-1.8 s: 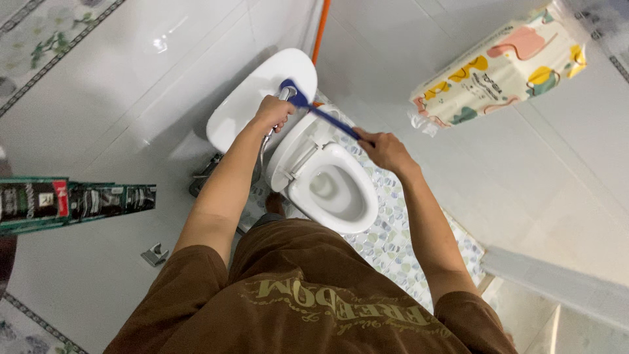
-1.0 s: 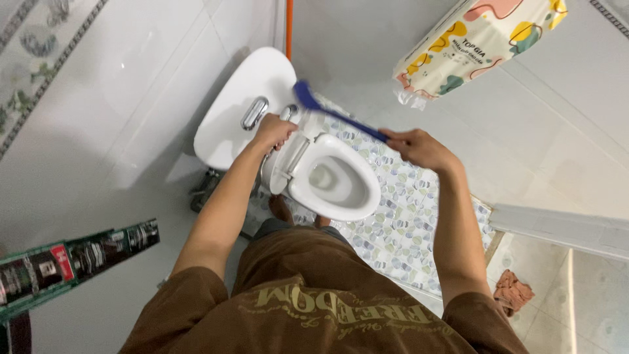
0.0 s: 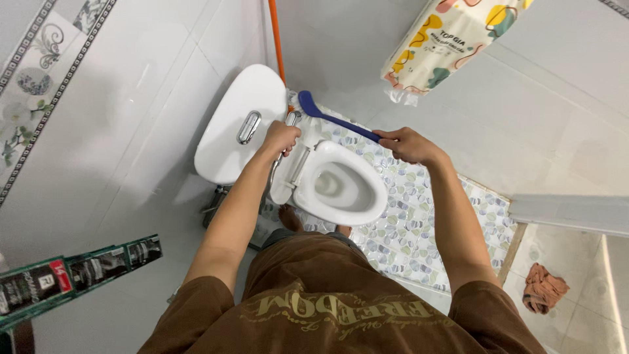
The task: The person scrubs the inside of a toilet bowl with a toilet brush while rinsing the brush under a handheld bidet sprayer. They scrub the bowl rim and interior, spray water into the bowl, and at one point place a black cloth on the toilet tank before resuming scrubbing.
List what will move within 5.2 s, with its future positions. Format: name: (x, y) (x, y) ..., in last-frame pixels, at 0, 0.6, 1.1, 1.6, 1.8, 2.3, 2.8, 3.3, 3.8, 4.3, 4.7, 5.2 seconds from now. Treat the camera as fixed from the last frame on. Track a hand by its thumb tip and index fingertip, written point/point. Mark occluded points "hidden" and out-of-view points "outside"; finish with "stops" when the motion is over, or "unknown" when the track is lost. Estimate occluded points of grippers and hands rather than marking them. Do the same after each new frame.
blue toilet brush: (337, 121) (340, 135) (341, 130) (333, 135) (342, 125) (340, 131) (334, 134) (337, 138) (338, 127) (311, 161) (299, 176) (296, 198)
chrome handheld bidet sprayer: (291, 121) (306, 130) (299, 123) (303, 120) (304, 122) (309, 122) (315, 120) (305, 120) (295, 119) (262, 160) (252, 182) (260, 209)
left hand: (298, 134)/(293, 137) (315, 140)/(312, 144) (309, 133)/(306, 137) (311, 131)/(308, 135) (312, 132)/(309, 136) (314, 131)/(309, 135) (319, 134)/(315, 136) (311, 131)/(307, 134) (302, 129)/(298, 133) (276, 165)/(273, 169) (266, 187)/(265, 193) (272, 209)/(272, 218)
right hand: (384, 142)/(376, 135) (379, 157)/(370, 149) (373, 155)/(365, 147) (375, 153)/(365, 144) (378, 148)/(370, 141) (360, 153)/(355, 149) (351, 157)/(347, 152) (351, 154)/(347, 153) (376, 155)/(370, 144) (368, 171)/(354, 159) (355, 182)/(343, 171) (336, 197)/(324, 189)

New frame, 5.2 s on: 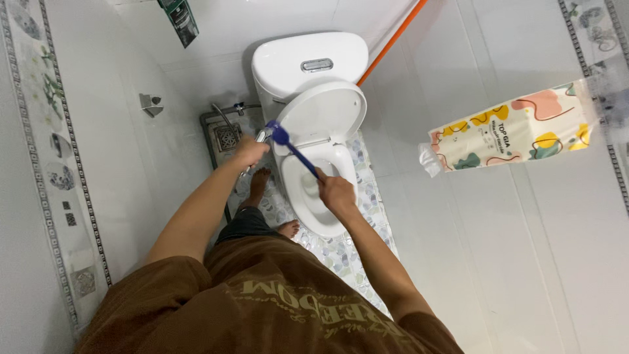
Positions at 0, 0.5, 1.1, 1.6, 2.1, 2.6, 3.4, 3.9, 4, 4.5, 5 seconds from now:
blue toilet brush: (296, 152) (300, 154) (307, 144) (294, 165) (328, 131) (333, 140) (372, 143) (357, 157) (358, 154) (353, 148) (359, 143)
chrome handheld bidet sprayer: (261, 137) (262, 130) (265, 134) (269, 146) (284, 127) (307, 106) (350, 125) (353, 137) (355, 135) (349, 127) (344, 120)
left hand: (268, 146)/(262, 152) (271, 141)/(265, 144) (272, 145)/(265, 149) (274, 156)/(267, 162) (288, 139)/(281, 145) (312, 118)/(305, 120) (349, 137)/(343, 140) (350, 148)/(344, 149) (351, 146)/(344, 146) (346, 137)/(341, 138) (340, 133)/(336, 131)
right hand: (323, 181)/(320, 168) (319, 187)/(327, 186) (329, 172)/(334, 171) (311, 178)/(314, 177) (367, 161)/(368, 164) (372, 169)/(370, 171) (378, 177)/(369, 181) (357, 162)/(348, 165) (355, 159)/(345, 157) (352, 143)/(348, 143) (357, 137)/(355, 140)

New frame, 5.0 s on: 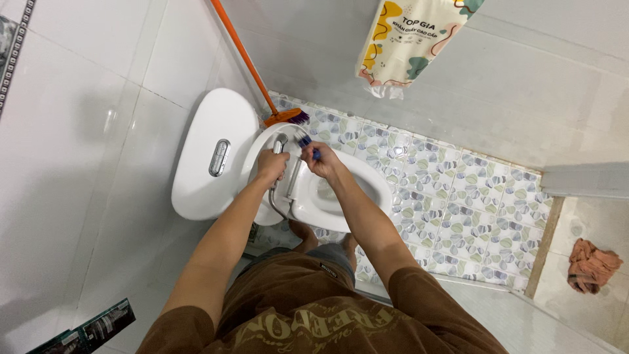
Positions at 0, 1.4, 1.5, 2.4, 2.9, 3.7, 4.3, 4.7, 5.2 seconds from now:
blue toilet brush: (310, 147) (334, 160) (328, 156) (313, 168) (314, 169) (317, 175) (312, 180) (296, 195) (292, 199)
chrome handheld bidet sprayer: (278, 147) (281, 164) (281, 166) (295, 166) (293, 165) (294, 188) (287, 211) (285, 209) (273, 215)
left hand: (288, 157)/(284, 161) (289, 174)/(284, 179) (289, 177)/(284, 182) (303, 176)/(298, 179) (301, 175)/(297, 180) (305, 195)/(302, 201) (298, 215)/(299, 221) (295, 211)/(296, 218) (284, 216)/(285, 224)
right hand: (302, 145)/(304, 149) (325, 176)/(332, 183) (326, 176)/(328, 178) (315, 190)/(317, 186) (326, 187)/(326, 183) (332, 190)/(331, 184) (326, 193)/(323, 181) (303, 203)/(305, 205) (304, 217)/(307, 220)

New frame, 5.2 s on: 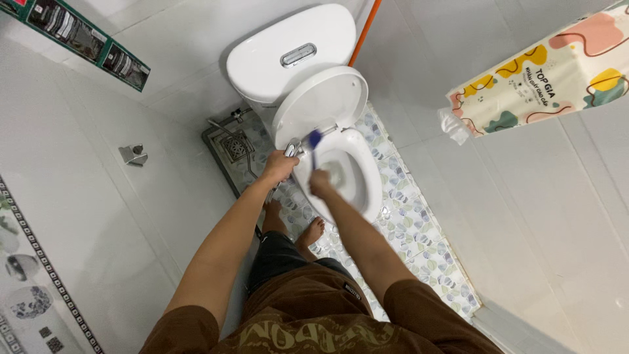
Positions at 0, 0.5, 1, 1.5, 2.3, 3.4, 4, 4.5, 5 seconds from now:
blue toilet brush: (313, 153) (316, 159) (309, 176) (315, 175) (315, 176) (325, 160) (329, 157) (347, 156) (360, 151)
chrome handheld bidet sprayer: (290, 151) (287, 159) (289, 171) (289, 170) (298, 170) (298, 166) (304, 164) (304, 153) (333, 145)
left hand: (297, 160)/(292, 167) (293, 167)/(289, 174) (293, 181)/(288, 187) (294, 181)/(289, 188) (304, 180)/(299, 185) (305, 177)/(300, 180) (311, 171)/(305, 176) (309, 165)/(305, 169) (334, 157)/(332, 158)
right hand: (308, 175)/(310, 180) (315, 181)/(317, 181) (331, 196)/(329, 183) (337, 194)/(335, 182) (338, 190)/(335, 178) (342, 184)/(338, 173) (344, 182)/(343, 172) (355, 178)/(357, 168) (362, 173)/(363, 167)

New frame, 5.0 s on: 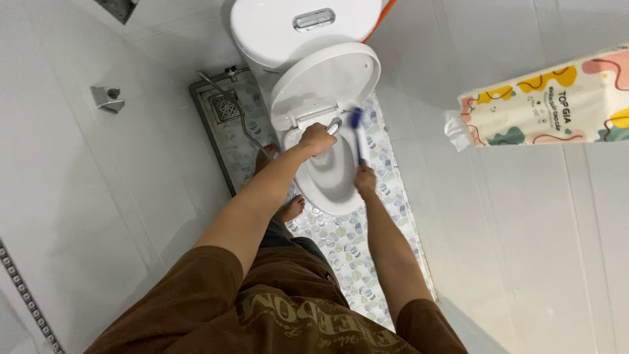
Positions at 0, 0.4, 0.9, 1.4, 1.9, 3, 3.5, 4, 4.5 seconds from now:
blue toilet brush: (358, 139) (333, 141) (315, 155) (320, 194) (330, 203) (335, 212) (325, 204) (328, 227) (341, 225)
chrome handheld bidet sprayer: (332, 128) (322, 131) (309, 149) (306, 174) (294, 178) (308, 184) (299, 180) (312, 200) (318, 215)
left hand: (331, 141)/(329, 141) (325, 141)/(320, 144) (313, 158)/(307, 157) (306, 183)/(300, 184) (292, 188)/(286, 191) (304, 194)/(296, 199) (296, 193)/(290, 194) (303, 208)/(298, 208) (315, 222)/(308, 223)
right hand: (356, 162)/(358, 155) (341, 166)/(345, 156) (329, 178)/(330, 167) (336, 214)/(336, 204) (345, 220)/(344, 211) (353, 230)/(352, 221) (347, 230)/(346, 221) (342, 254)/(344, 244) (348, 255)/(350, 246)

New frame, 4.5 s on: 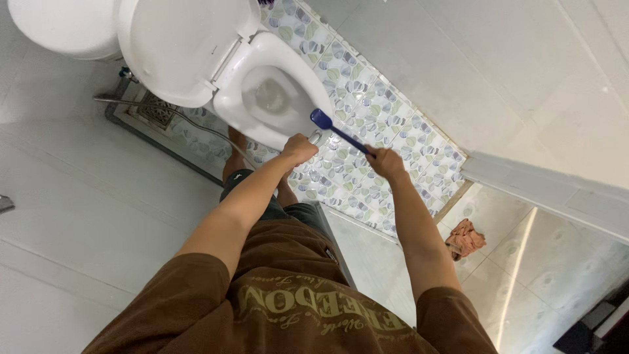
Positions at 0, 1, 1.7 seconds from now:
blue toilet brush: (343, 136) (346, 115) (308, 81)
chrome handheld bidet sprayer: (313, 141) (306, 109) (268, 93)
left hand: (313, 150)/(308, 155) (312, 118)/(309, 125) (276, 98)/(273, 106)
right hand: (366, 160)/(363, 150) (370, 122)/(365, 114) (322, 117)/(323, 105)

